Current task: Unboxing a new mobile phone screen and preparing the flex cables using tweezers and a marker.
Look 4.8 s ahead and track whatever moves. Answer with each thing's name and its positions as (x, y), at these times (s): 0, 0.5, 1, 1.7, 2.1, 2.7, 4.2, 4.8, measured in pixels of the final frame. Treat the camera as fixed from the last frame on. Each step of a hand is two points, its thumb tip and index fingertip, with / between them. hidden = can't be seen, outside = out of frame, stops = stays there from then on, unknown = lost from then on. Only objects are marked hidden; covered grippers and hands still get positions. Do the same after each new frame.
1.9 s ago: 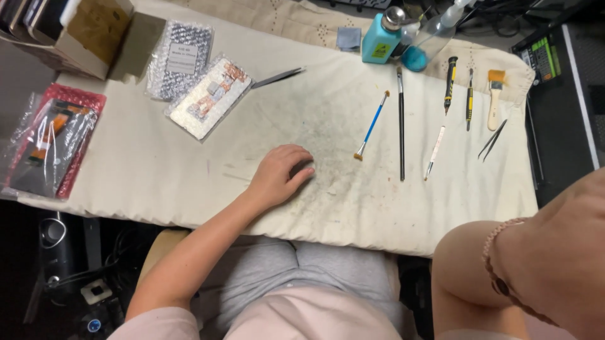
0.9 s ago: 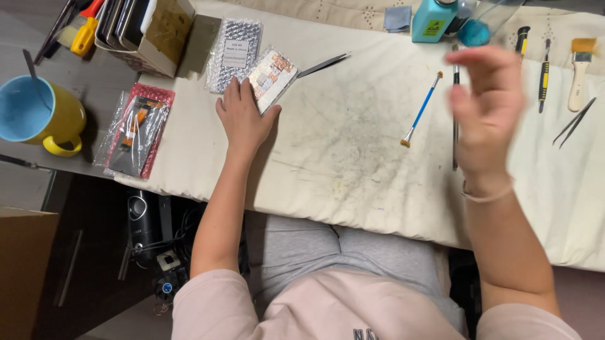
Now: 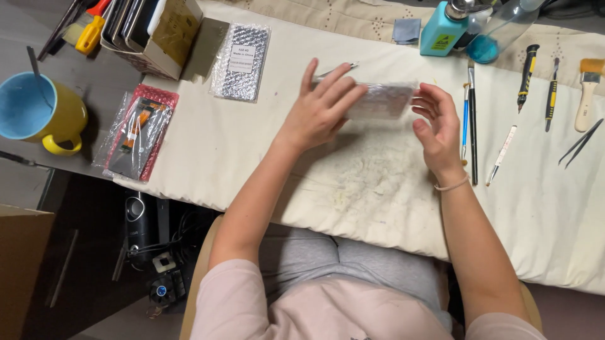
phone screen with orange flex cables: (376, 100) (395, 77) (345, 90) (373, 113) (378, 130) (377, 135) (366, 101) (358, 99)
clear bubble wrap sleeve: (376, 100) (393, 72) (346, 88) (373, 111) (379, 128) (377, 131) (360, 96) (354, 94)
left hand: (342, 106)/(361, 87) (369, 100)/(359, 72) (376, 146)/(352, 54) (387, 141)/(379, 88) (391, 142)/(391, 108) (379, 126)/(395, 114) (364, 118)/(366, 68) (355, 109)/(361, 63)
right hand: (414, 119)/(426, 87) (418, 115)/(438, 106) (397, 128)/(407, 112) (405, 128)/(412, 111) (402, 143)/(396, 116) (386, 155)/(396, 129) (403, 123)/(395, 116) (393, 128)/(386, 122)

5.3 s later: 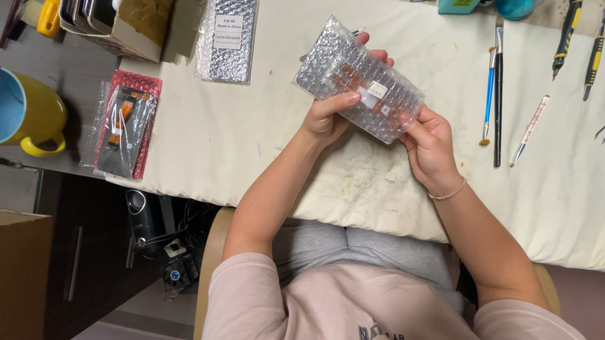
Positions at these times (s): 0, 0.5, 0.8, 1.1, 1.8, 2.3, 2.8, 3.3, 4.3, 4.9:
phone screen with orange flex cables: (365, 87) (364, 89) (367, 95) (358, 97) (359, 107) (367, 100) (402, 70) (402, 77) (394, 76) (397, 80)
clear bubble wrap sleeve: (358, 80) (358, 82) (340, 70) (324, 65) (299, 60) (253, 47) (216, 45) stops
straight dark tweezers: (333, 46) (333, 46) (333, 46) (333, 46) (333, 46) (333, 46) (333, 46) (333, 46) (340, 60) (344, 64)
left hand: (358, 96)/(365, 37) (358, 93)/(363, 38) (343, 81)/(342, 28) (306, 62)/(335, 22) (260, 44)/(305, 16) (220, 59)/(230, 30) (189, 62)/(222, 50) (288, 37)/(295, 26) (333, 66)/(341, 54) (334, 69)/(341, 54)
right hand: (402, 113)/(394, 103) (401, 119)/(395, 112) (413, 114)/(414, 122) (402, 120)/(391, 114) (393, 124)/(390, 117) (404, 118)/(402, 110) (415, 106)/(418, 98) (390, 124)/(409, 93) (400, 122)/(397, 98) (524, 98)/(529, 88)

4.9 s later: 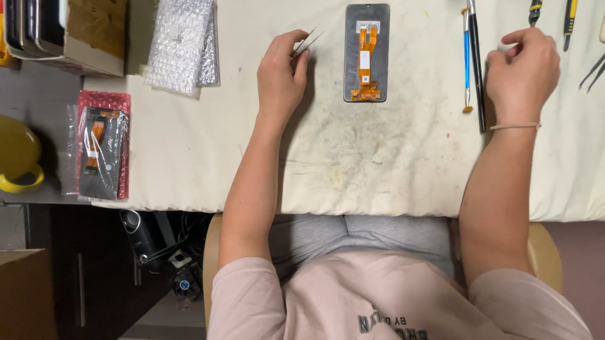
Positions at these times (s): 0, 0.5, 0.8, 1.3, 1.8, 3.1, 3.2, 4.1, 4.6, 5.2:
straight dark tweezers: (299, 50) (311, 47) (312, 46) (306, 48) (311, 54) (332, 76) (324, 74) (332, 60) (336, 62) (342, 60)
curved black tweezers: (594, 73) (594, 73) (594, 73) (592, 40) (443, 45) (373, 50) (371, 48) (379, 24) (389, 30) (379, 36)
left hand: (302, 55)/(306, 38) (309, 51)/(314, 45) (309, 49)/(316, 47) (309, 50)/(313, 43) (315, 53)/(324, 42) (335, 80)/(337, 75) (332, 78)/(333, 71) (335, 62)/(339, 63) stops
right hand: (502, 57)/(506, 45) (541, 62)/(547, 42) (557, 47)/(593, 42) (603, 23)/(601, 23) (457, 33)/(457, 29) (381, 75)/(377, 70) (386, 71)/(380, 68) (416, 30)/(412, 30) (400, 41)/(395, 30) (398, 52)/(390, 46)

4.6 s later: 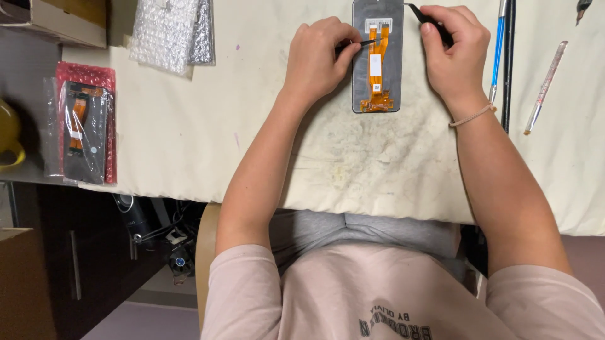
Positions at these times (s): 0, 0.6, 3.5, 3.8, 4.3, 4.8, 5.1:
straight dark tweezers: (352, 45) (358, 41) (315, 40) stops
curved black tweezers: (431, 25) (422, 34) hidden (433, 44) (464, 45) (434, 55) (432, 58)
left hand: (354, 42)/(358, 44) (355, 42)/(358, 46) (387, 87)/(371, 35) (387, 88)/(369, 35) (373, 81)/(375, 33) (373, 87)/(371, 38) (374, 86)/(370, 36)
right hand: (429, 23)/(424, 8) (424, 35)/(415, 27) (458, 22)/(447, 39) (462, 26)/(465, 11) (449, 14)/(429, 26) (408, 36)/(411, 44) (402, 42)/(407, 48)

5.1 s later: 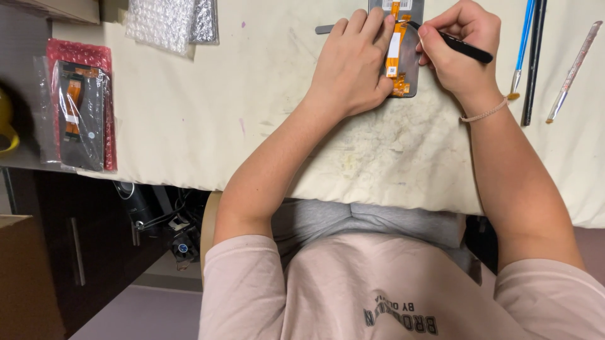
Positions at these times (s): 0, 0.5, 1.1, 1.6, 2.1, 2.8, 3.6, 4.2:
curved black tweezers: (454, 42) (454, 42) (455, 44) (454, 45) (454, 44) (453, 47) (463, 42) (477, 32)
right hand: (423, 24)/(428, 32) (423, 32)/(424, 32) (424, 34)/(428, 35) (425, 34)/(429, 34) (423, 35)/(429, 35) (421, 37)/(429, 35) (428, 29)/(436, 26) (450, 7)/(449, 4)

